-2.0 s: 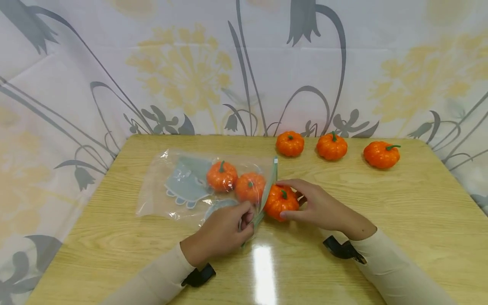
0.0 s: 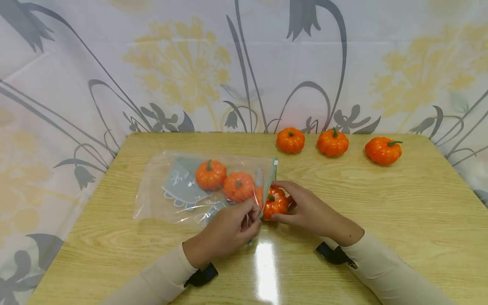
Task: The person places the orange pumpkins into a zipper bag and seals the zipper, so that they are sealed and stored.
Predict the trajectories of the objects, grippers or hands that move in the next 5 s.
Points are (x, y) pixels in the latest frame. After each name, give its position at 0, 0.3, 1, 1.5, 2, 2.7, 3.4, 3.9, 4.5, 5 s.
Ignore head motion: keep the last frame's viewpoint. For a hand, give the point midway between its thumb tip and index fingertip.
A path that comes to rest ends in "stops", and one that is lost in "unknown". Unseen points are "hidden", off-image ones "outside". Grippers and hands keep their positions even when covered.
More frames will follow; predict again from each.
small orange pumpkin: (272, 203) (271, 203) (267, 201) (260, 200) (258, 200) (253, 200) (250, 199) stops
small orange pumpkin: (239, 187) (238, 186) (235, 187) (232, 185) (230, 185) (226, 184) (223, 184) stops
small orange pumpkin: (210, 175) (210, 175) (207, 173) (205, 172) (204, 171) (202, 170) (199, 169) (195, 171) stops
right hand: (274, 201) (273, 201) (273, 200) (271, 199) (270, 201) (271, 198) (272, 201) (271, 201) (277, 196) (292, 168)

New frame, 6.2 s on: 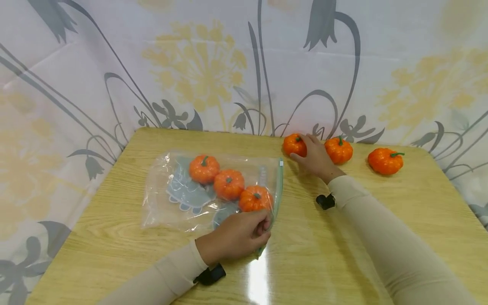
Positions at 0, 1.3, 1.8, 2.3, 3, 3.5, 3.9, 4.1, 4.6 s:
small orange pumpkin: (296, 147) (301, 170) (303, 180) (301, 186) (298, 190) (294, 194) (292, 195) (292, 196) (288, 194)
right hand: (297, 145) (301, 168) (303, 178) (301, 186) (295, 189) (289, 194) (287, 195) stops

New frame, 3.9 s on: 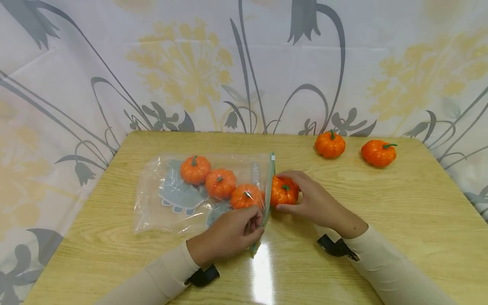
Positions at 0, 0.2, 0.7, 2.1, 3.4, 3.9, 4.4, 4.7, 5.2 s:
small orange pumpkin: (283, 191) (282, 192) (279, 190) (272, 189) (261, 188) (256, 186) (251, 186) stops
small orange pumpkin: (220, 184) (220, 184) (217, 187) (212, 189) (200, 193) (194, 196) (191, 197) stops
small orange pumpkin: (195, 170) (195, 170) (191, 173) (188, 174) (180, 173) stops

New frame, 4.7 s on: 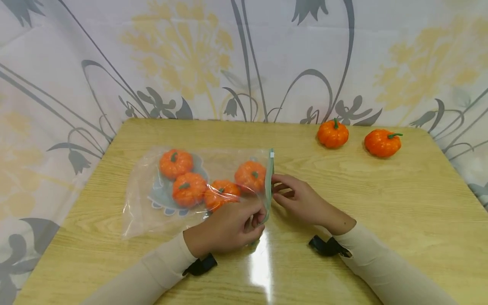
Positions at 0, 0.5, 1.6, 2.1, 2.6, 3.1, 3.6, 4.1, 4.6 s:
small orange pumpkin: (332, 134) (332, 134) (332, 134) (332, 134) (332, 134) (332, 134) (330, 135) (329, 136) (325, 141)
right hand: (272, 186) (270, 187) (298, 158) (311, 155) (322, 151) (329, 142) (327, 136) (324, 136) (321, 142)

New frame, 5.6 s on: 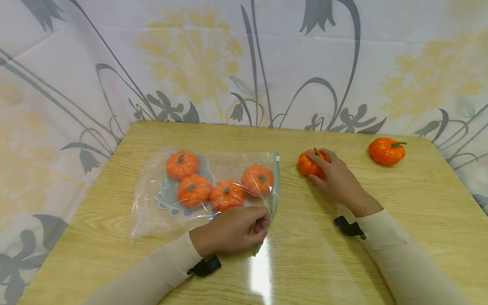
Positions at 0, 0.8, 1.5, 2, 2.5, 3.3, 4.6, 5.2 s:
small orange pumpkin: (313, 164) (305, 170) (296, 183) (292, 188) (288, 190) (283, 194) (276, 188) (273, 187)
left hand: (267, 230) (264, 232) (267, 228) (266, 226) (265, 222) (264, 218) (265, 222) (266, 222)
right hand: (310, 164) (301, 174) (294, 186) (291, 191) (289, 194) (282, 200) (286, 193) (287, 192)

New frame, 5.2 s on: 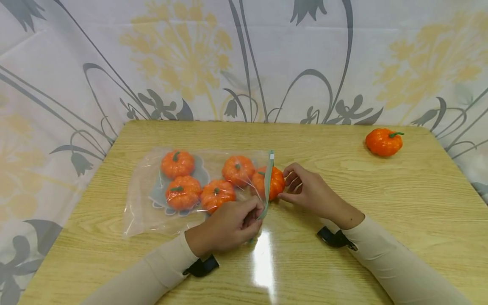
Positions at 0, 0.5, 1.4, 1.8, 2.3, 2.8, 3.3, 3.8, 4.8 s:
right hand: (283, 188) (282, 186) (279, 183) (291, 172) (314, 159) (335, 150) (354, 144) (372, 140) (383, 143)

